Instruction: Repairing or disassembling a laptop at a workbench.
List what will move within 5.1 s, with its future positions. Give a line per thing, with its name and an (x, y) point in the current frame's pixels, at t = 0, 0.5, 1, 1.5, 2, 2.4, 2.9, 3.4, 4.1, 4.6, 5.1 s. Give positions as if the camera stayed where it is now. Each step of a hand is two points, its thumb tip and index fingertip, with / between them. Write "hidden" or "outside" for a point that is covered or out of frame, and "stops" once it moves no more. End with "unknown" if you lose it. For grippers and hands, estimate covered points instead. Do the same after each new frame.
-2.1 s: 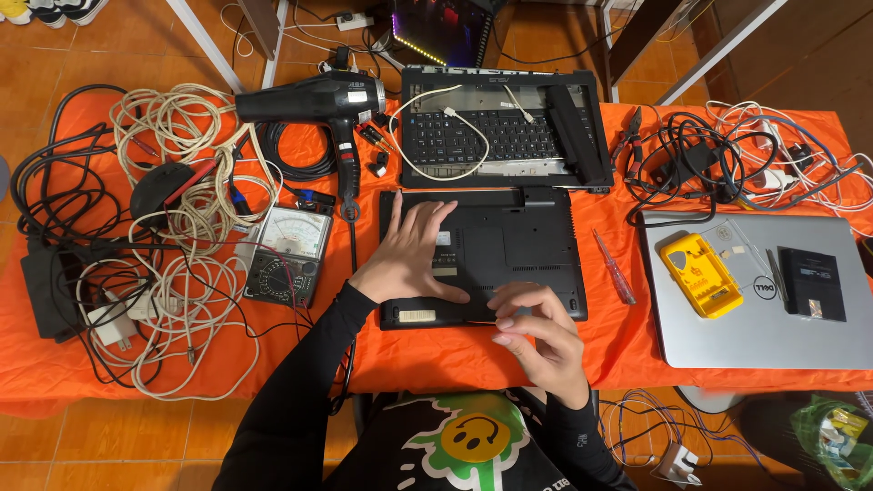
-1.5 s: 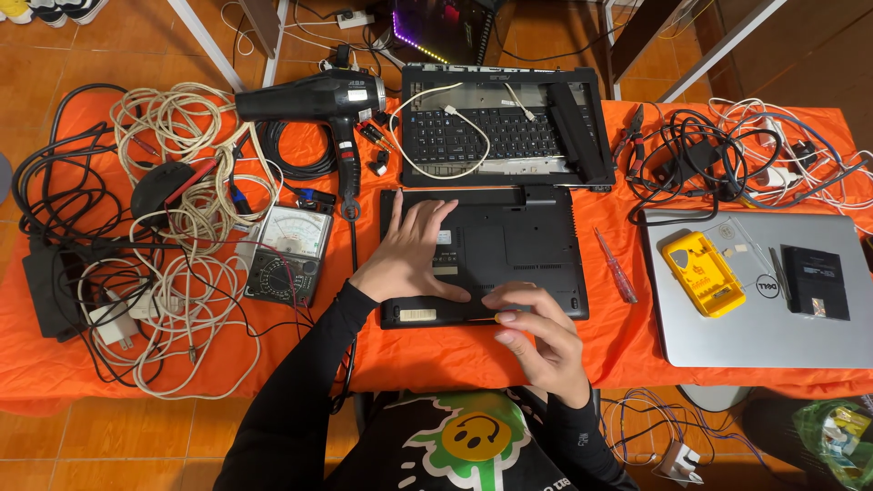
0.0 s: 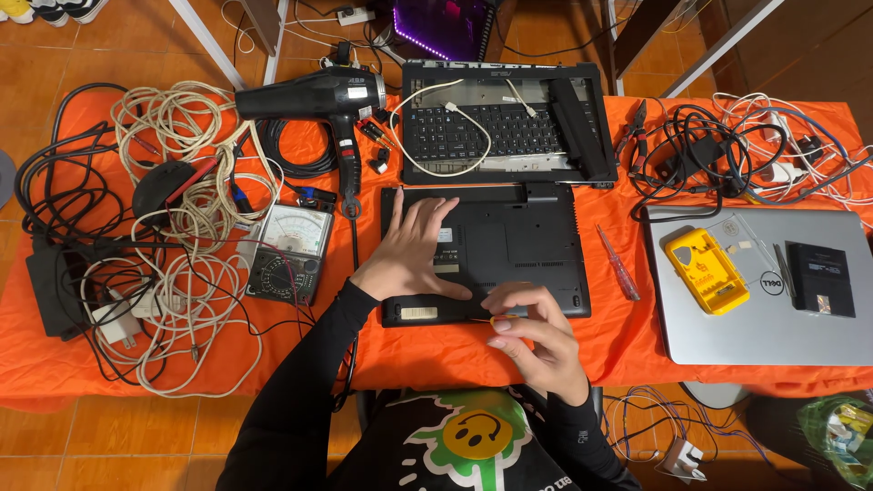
right hand: (489, 342)/(495, 327) (495, 345)/(493, 328) (500, 340)/(497, 326) (499, 343)/(499, 331) (493, 345)/(499, 333) (492, 342)/(498, 329) (495, 341)/(498, 327) (505, 333)/(502, 323) stops

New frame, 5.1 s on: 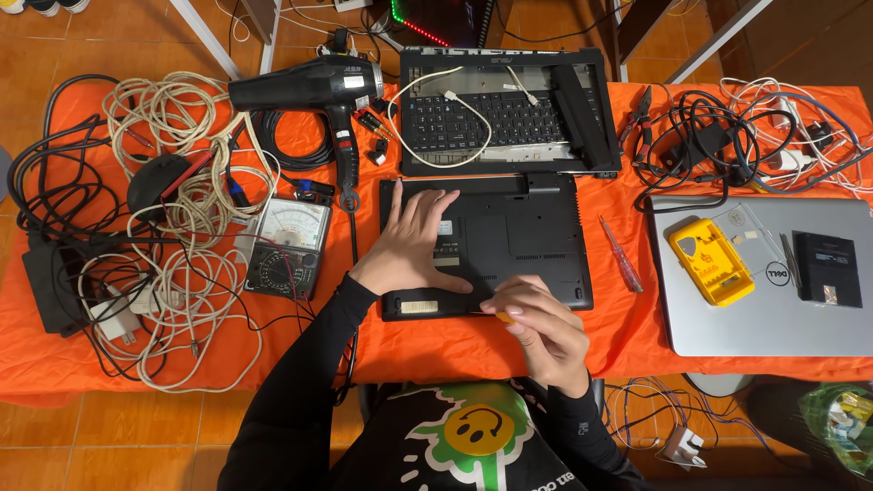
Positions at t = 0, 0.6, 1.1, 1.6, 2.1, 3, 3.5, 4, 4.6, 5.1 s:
yellow and red screwdriver: (498, 315) (504, 308) (505, 304) (505, 308) (530, 307) (787, 284) (801, 276) (793, 284) (653, 205) (630, 208)
left hand: (469, 297)/(449, 190) (467, 302)/(448, 198) (469, 303)/(447, 202) (468, 307)/(446, 207) (468, 309)/(446, 208) (464, 302)/(446, 207) (463, 303)/(444, 209) (468, 305)/(449, 210) (462, 309)/(446, 219) (461, 302)/(440, 219)
right hand: (506, 327)/(504, 308) (504, 323)/(513, 298) (515, 312)/(528, 296) (519, 315)/(537, 299) (548, 318)/(570, 299) (851, 310)/outside (866, 298)/outside (860, 309)/(870, 307) (695, 197)/(720, 179) (656, 206)/(683, 182)

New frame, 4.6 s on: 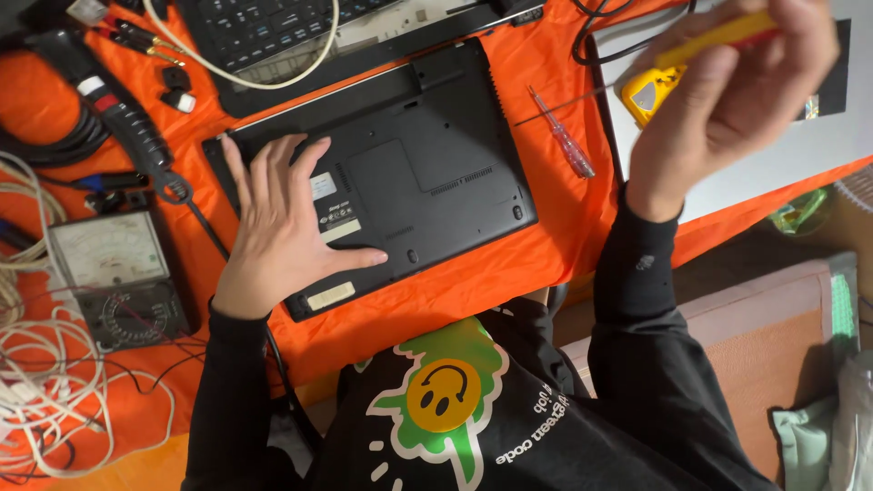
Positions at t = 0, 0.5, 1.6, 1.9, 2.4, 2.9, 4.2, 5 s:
yellow and red screwdriver: (648, 68) (609, 79) (537, 93) (532, 116) (490, 83) (514, 88) (512, 96) (511, 98)
left hand: (385, 261)/(319, 141) (381, 255)/(309, 141) (368, 247)/(282, 123) (374, 261)/(291, 143) (351, 233)/(268, 104) (159, 94)/(186, 96) (103, 111)/(144, 101) (122, 120)/(190, 112)
right hand: (727, 48)/(786, 5) (655, 72)/(711, 15) (530, 110)/(561, 96) (543, 107)/(553, 103) (464, 104)/(465, 75) (498, 78)/(518, 54) (529, 77)/(537, 40) (504, 80)/(527, 42)

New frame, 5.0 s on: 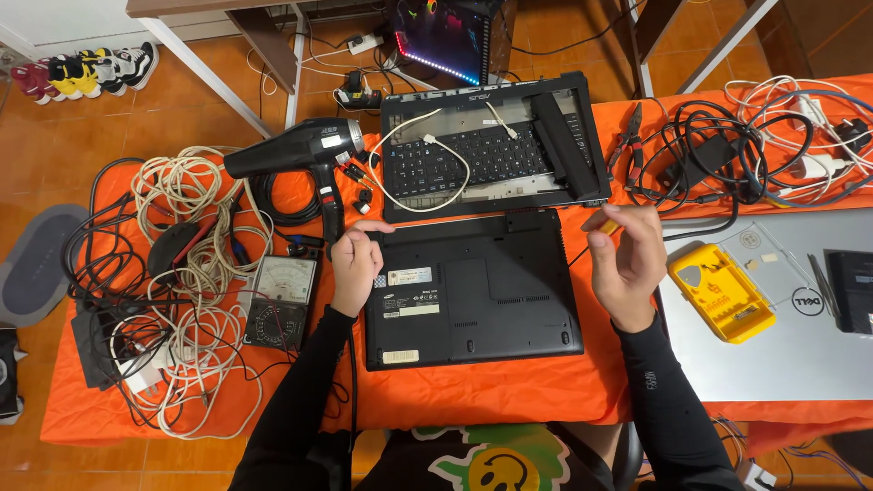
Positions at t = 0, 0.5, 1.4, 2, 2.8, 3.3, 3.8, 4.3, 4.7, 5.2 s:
left hand: (357, 226)/(388, 229) (354, 227)/(393, 244) (355, 224)/(389, 244) (380, 229)/(385, 226) (383, 230)/(385, 225) stops

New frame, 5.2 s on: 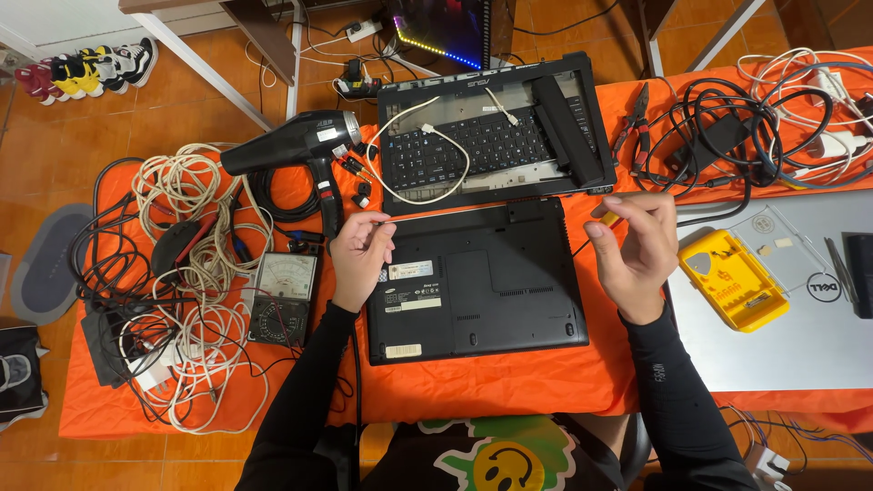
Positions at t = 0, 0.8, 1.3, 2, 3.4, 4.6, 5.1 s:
left hand: (392, 227)/(388, 219) (393, 229)/(390, 220) (389, 227)/(391, 222) (369, 229)/(394, 256) (378, 227)/(399, 249) stops
right hand: (585, 224)/(608, 200) (601, 220)/(610, 190) (602, 220)/(614, 192) (608, 220)/(618, 188) (604, 220)/(614, 189) (599, 219)/(611, 194) (586, 220)/(608, 202)

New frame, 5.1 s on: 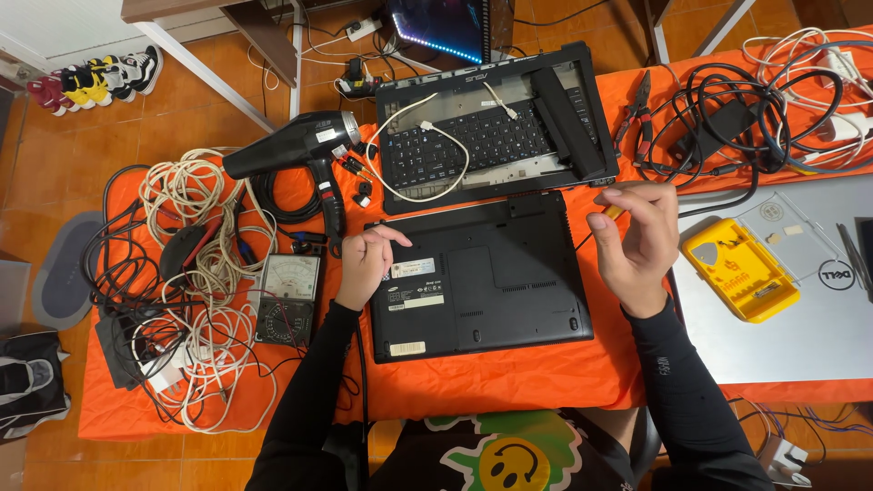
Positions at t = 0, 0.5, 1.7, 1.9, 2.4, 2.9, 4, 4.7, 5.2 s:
left hand: (378, 228)/(403, 250) (377, 228)/(403, 249) (380, 229)/(402, 252) (380, 228)/(401, 255) (380, 228)/(402, 254) (380, 229)/(396, 257) (384, 226)/(393, 224) (405, 233)/(410, 221) (413, 235)/(417, 227)

